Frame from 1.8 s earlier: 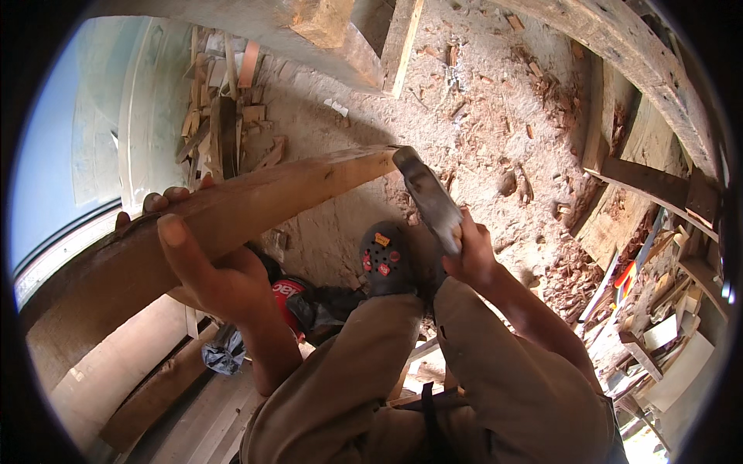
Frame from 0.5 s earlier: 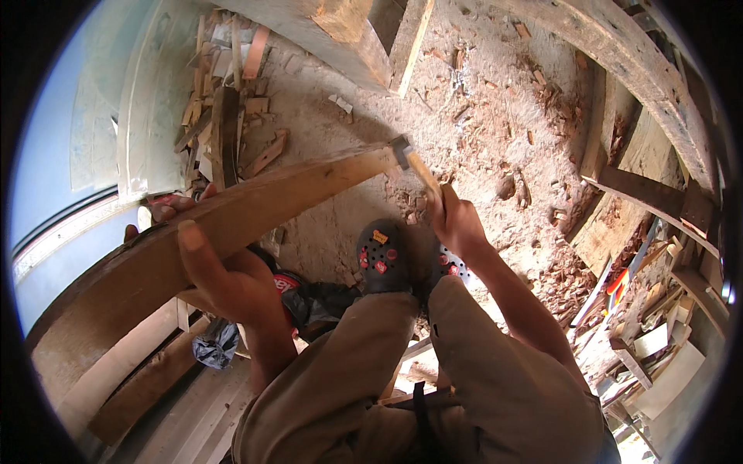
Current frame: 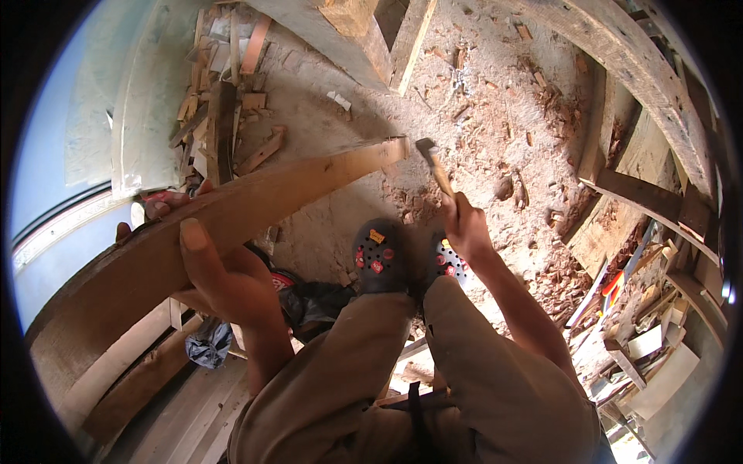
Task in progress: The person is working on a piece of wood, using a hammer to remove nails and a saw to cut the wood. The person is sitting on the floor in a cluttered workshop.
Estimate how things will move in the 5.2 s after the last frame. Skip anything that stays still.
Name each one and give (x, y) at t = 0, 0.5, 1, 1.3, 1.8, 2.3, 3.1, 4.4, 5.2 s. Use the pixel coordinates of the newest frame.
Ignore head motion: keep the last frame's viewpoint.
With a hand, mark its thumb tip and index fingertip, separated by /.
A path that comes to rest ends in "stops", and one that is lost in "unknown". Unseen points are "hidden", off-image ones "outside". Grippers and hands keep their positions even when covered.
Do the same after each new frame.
long wooden beam: (226, 216) (230, 217) (235, 217) (235, 224) (234, 221) (241, 228) (242, 226) (240, 233) (223, 172)
claw hammer with wooden handle: (439, 172) (423, 154) (441, 161) (435, 150) (449, 161) (443, 145) (468, 166) (452, 192) (436, 168)
left hand: (180, 228)/(138, 216) (196, 235)/(151, 225) (188, 242)/(146, 231) (194, 247)/(153, 235) (204, 247)/(157, 235) (202, 260)/(147, 244) (193, 269)/(153, 238) (181, 333)/(132, 236) (133, 169)/(146, 165)
right hand: (443, 202)/(450, 206) (432, 182)/(440, 184) (441, 199)/(445, 200) (437, 182)/(444, 188) (450, 196)/(454, 201) (441, 190)/(445, 189) (446, 186)/(448, 186) (461, 214)/(462, 222) (445, 192)/(449, 193)

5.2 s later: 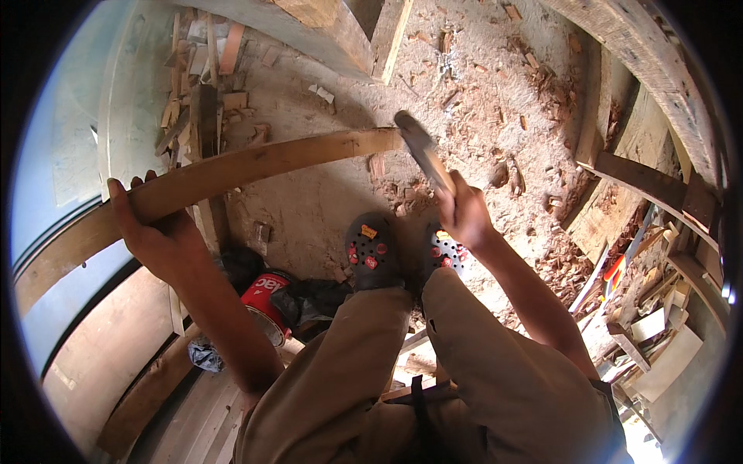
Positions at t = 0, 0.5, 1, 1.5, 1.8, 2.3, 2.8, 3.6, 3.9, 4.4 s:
long wooden beam: (203, 181) (210, 184) (216, 180) (215, 180) (216, 183) (225, 185) (209, 205) hidden hidden hidden
claw hammer with wooden handle: (427, 157) (427, 141) (443, 141) (436, 142) (443, 148) (490, 123) (472, 171) (480, 185) (484, 193) (484, 193)
left hand: (113, 190)/(127, 183) (124, 200)/(136, 187) (127, 202)/(139, 187) (129, 204)/(144, 186) (132, 209)/(147, 187) (141, 209)/(149, 186) (174, 242)/(144, 186) (319, 324)/(268, 250) unknown
right hand: (436, 183)/(441, 183) (436, 172)/(442, 180) (443, 174)/(447, 173) (443, 170)/(451, 175) (452, 172)/(459, 178) (482, 156)/(482, 161) (489, 196)/(499, 181) unknown

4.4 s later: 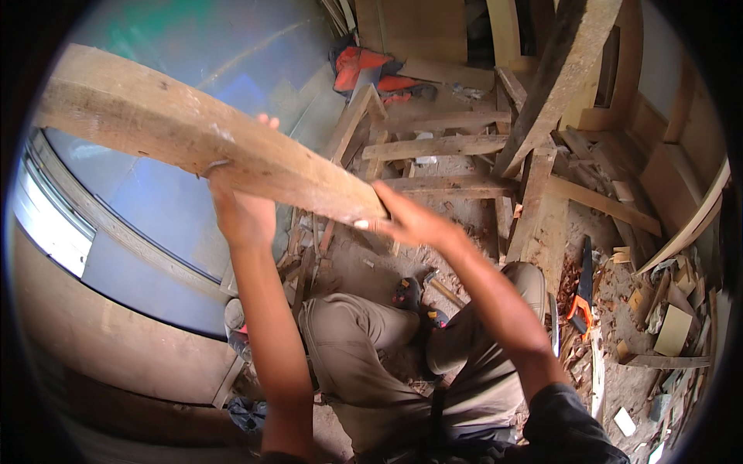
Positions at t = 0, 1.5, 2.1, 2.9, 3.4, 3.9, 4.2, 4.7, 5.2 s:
long wooden beam: (232, 151) (277, 109) (265, 132) (223, 136) (245, 146) (247, 133) (248, 134) (254, 138) (254, 148)
left hand: (219, 175)/(233, 125) (328, 127)/(299, 127) (314, 139)/(284, 131) (330, 149)/(319, 135) (351, 170)/(333, 147) (352, 166)/(331, 149) (348, 164)/(333, 153) (341, 159)/(327, 149) (333, 155)/(324, 140)
right hand: (363, 224)/(367, 194) (389, 193)/(392, 161) (351, 179)/(364, 153) (362, 183)/(371, 162) (360, 181)/(368, 163) (360, 182)/(368, 158) (380, 192)/(381, 157) (368, 186)/(379, 163) (373, 188)/(379, 159)

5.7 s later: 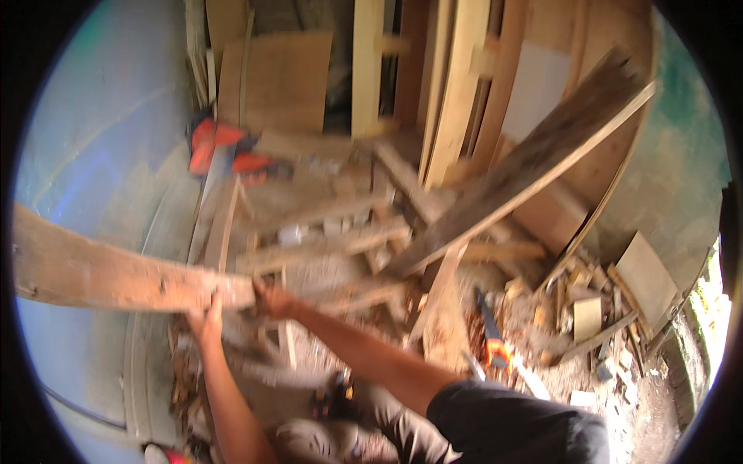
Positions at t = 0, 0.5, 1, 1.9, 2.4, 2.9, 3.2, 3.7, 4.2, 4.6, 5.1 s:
long wooden beam: (122, 281) (114, 228) (115, 229) (126, 297) (138, 323) (154, 320) (163, 318) (157, 322) (124, 331) (100, 266) (143, 233)
left hand: (215, 293)/(199, 277) (234, 284)/(208, 269) (231, 286)/(211, 270) (222, 298)/(208, 277) (219, 297)/(209, 277) (220, 296)/(206, 274) (219, 296)/(204, 273) (220, 297)/(207, 274) (226, 298)/(211, 277) (236, 295)/(214, 278) (238, 281)/(217, 270)
right hand: (256, 316)/(256, 275) (253, 306)/(261, 277) (268, 310)/(261, 271) (278, 277)/(279, 274) (264, 282)/(268, 286) (257, 285)/(262, 291) (256, 284)/(260, 289) (261, 281)/(266, 288) (266, 278)/(269, 280) (291, 282)/(298, 277) (353, 305)/(358, 299)

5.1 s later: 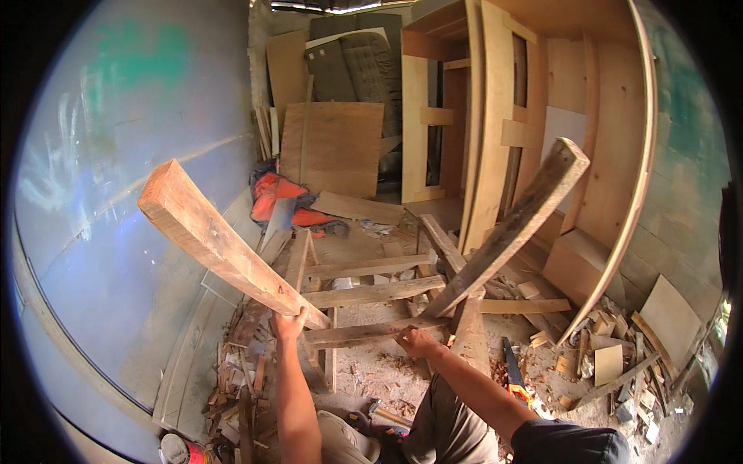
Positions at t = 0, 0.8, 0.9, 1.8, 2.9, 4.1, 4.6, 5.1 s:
long wooden beam: (230, 258) (245, 245) (246, 247) (224, 269) (255, 284) (245, 286) (242, 280) (243, 279)
right hand: (395, 338)/(399, 335) (391, 346)/(399, 348) (388, 347)/(396, 349) (403, 356)/(408, 357) (379, 409)/(383, 409) (343, 382)/(343, 377) (328, 334)/(332, 332) (323, 333)/(325, 331)

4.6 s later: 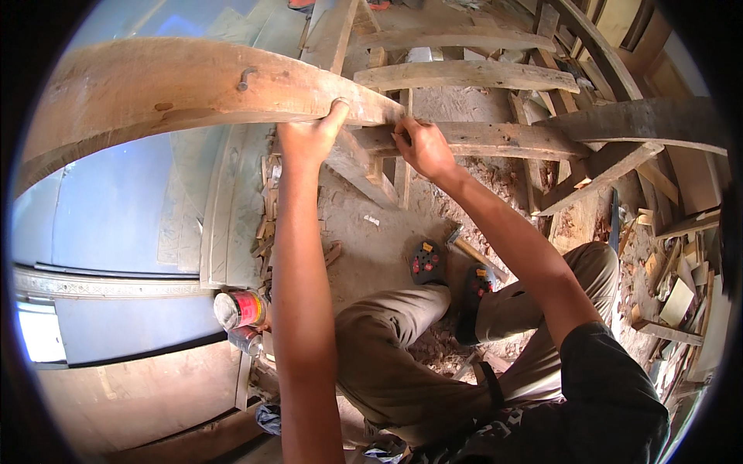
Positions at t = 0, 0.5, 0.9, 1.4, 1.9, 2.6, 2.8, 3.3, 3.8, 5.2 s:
long wooden beam: (221, 84) (221, 82) (221, 81) (218, 82) (217, 82) (222, 77) (221, 76) (234, 72) (266, 70) (207, 98)
left hand: (341, 100)/(327, 89) (340, 99)/(326, 87) (343, 99)/(327, 90) (342, 100)/(324, 87) (341, 100)/(327, 89) (345, 98)/(328, 87) (345, 99)/(329, 89) (347, 100)/(333, 90) (356, 99)/(330, 80) (346, 110)/(331, 92)
right hand: (398, 134)/(404, 130) (390, 130)/(394, 127) (389, 129)/(394, 130) (386, 133)/(392, 133) (388, 132)/(394, 133) (383, 135)/(389, 135) (379, 134)/(387, 134) (389, 136)/(394, 134) (402, 136)/(407, 137) (373, 76)/(376, 75)

